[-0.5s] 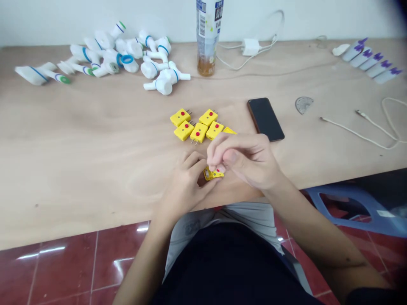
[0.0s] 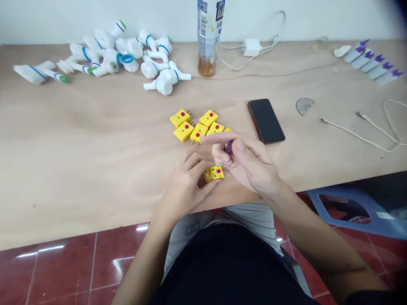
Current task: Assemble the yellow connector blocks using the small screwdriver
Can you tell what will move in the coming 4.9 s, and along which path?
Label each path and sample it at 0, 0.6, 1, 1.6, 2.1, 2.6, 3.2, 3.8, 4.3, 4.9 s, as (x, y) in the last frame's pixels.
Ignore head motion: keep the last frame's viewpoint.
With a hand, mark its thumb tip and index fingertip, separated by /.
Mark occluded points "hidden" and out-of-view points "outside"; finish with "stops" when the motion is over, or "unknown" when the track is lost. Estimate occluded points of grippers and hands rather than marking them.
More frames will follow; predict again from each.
small purple-handled screwdriver: (228, 150) (233, 145) (235, 144) (242, 148) (237, 152) (236, 152) hidden hidden hidden (243, 146)
left hand: (219, 176)/(219, 165) (220, 177)/(219, 166) (221, 177)/(221, 165) (220, 177)/(219, 167) (221, 177)/(219, 167) (221, 177)/(219, 167) (220, 176)/(217, 163) (219, 175)/(217, 165) (218, 175)/(217, 164) (210, 186)/(208, 163)
right hand: (229, 151)/(205, 149) (234, 143)/(207, 146) (233, 146)/(208, 144) (248, 128)/(239, 135) (239, 135)/(233, 144) (236, 139)/(230, 142) (219, 164)/(208, 164) (218, 162)/(212, 163) (212, 163)/(207, 163) (225, 149)/(215, 149)

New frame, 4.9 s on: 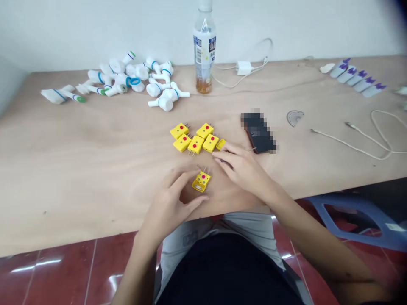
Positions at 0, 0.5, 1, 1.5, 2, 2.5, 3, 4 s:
yellow connector block with red button: (202, 181) (201, 181) (202, 181) (202, 179) (208, 177) (214, 177) stops
small purple-handled screwdriver: (237, 156) (237, 155) (238, 156) (237, 161) (233, 172) stops
left hand: (206, 194)/(203, 172) (200, 190)/(205, 173) (201, 189)/(207, 173) (203, 188)/(206, 172) (211, 184)/(209, 170) (217, 184)/(215, 169) stops
right hand: (220, 159)/(211, 159) (216, 158)/(211, 164) (219, 159)/(214, 162) (220, 164)/(217, 169) (222, 171)/(218, 173) (226, 173)/(220, 173) (225, 170)/(212, 167) (222, 176)/(209, 172)

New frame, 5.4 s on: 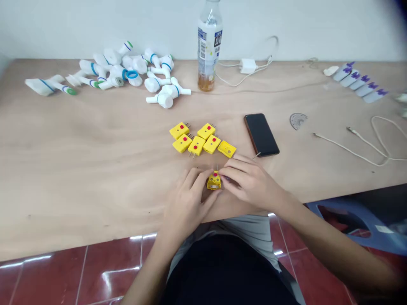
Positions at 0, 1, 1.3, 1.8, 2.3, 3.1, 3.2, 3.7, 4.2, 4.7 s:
small purple-handled screwdriver: (237, 172) (240, 170) (249, 176) (240, 176) (233, 174) stops
left hand: (218, 187)/(216, 173) (217, 188)/(216, 173) (212, 185)/(211, 170) (212, 185)/(212, 170) (213, 185)/(212, 170) (212, 186)/(214, 174) (212, 186)/(213, 175) (212, 186)/(211, 176) (211, 187)/(211, 179) (214, 187)/(212, 175)
right hand: (221, 178)/(222, 182) (230, 173)/(230, 177) (238, 176)/(235, 180) (233, 177)/(227, 182) (222, 175)/(219, 177) (225, 176)/(202, 164) (224, 177)/(201, 165) (223, 180)/(201, 167) (217, 179)/(202, 168) (221, 179)/(212, 177)

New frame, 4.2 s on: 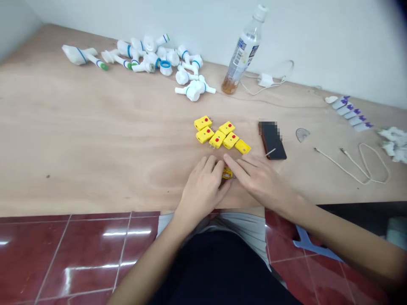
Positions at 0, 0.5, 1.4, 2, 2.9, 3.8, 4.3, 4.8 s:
yellow connector block with red button: (227, 173) (228, 170) (232, 166) (234, 166) (227, 169) stops
small purple-handled screwdriver: (251, 168) (249, 169) (254, 179) (263, 180) (249, 168) (267, 148) stops
left hand: (227, 177)/(228, 170) (230, 178)/(229, 166) (233, 175)/(239, 177) (235, 172)/(240, 175) (229, 175)/(233, 158) (230, 174)/(233, 163) stops
right hand: (237, 169)/(225, 157) (239, 171)/(230, 168) (241, 178)/(233, 168) (248, 177)/(244, 177) (238, 171)/(230, 171) (278, 132)/(261, 150) stops

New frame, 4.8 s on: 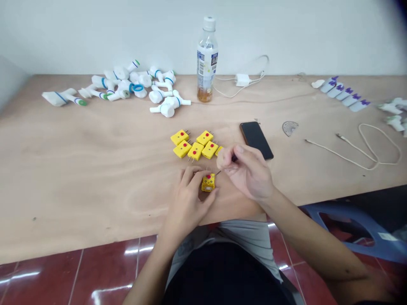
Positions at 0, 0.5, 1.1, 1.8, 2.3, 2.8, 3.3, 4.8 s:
small purple-handled screwdriver: (230, 162) (234, 161) (254, 160) (234, 179) (239, 172) (235, 175) (227, 173) (225, 189)
right hand: (236, 145)/(228, 164) (240, 145)/(233, 163) (248, 154)/(241, 167) (225, 178)/(224, 184) (226, 176)/(225, 181) (220, 177)/(220, 184) (218, 177)/(217, 179) (221, 185)/(208, 170)

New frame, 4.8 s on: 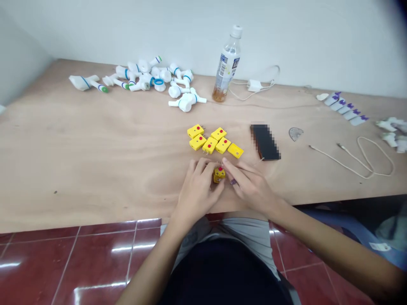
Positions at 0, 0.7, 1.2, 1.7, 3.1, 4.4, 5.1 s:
small purple-handled screwdriver: (238, 180) (251, 167) (235, 159) (233, 160) (237, 174) (243, 155) (241, 156)
left hand: (220, 178)/(223, 170) (218, 177)/(221, 169) (213, 175)/(218, 167) (212, 177)/(218, 168) (217, 177)/(219, 169) stops
right hand: (232, 178)/(226, 160) (239, 168)/(229, 157) (222, 159)/(218, 164) (226, 162)/(222, 165) (225, 175)/(212, 165) (250, 139)/(241, 150) (245, 142)/(236, 155)

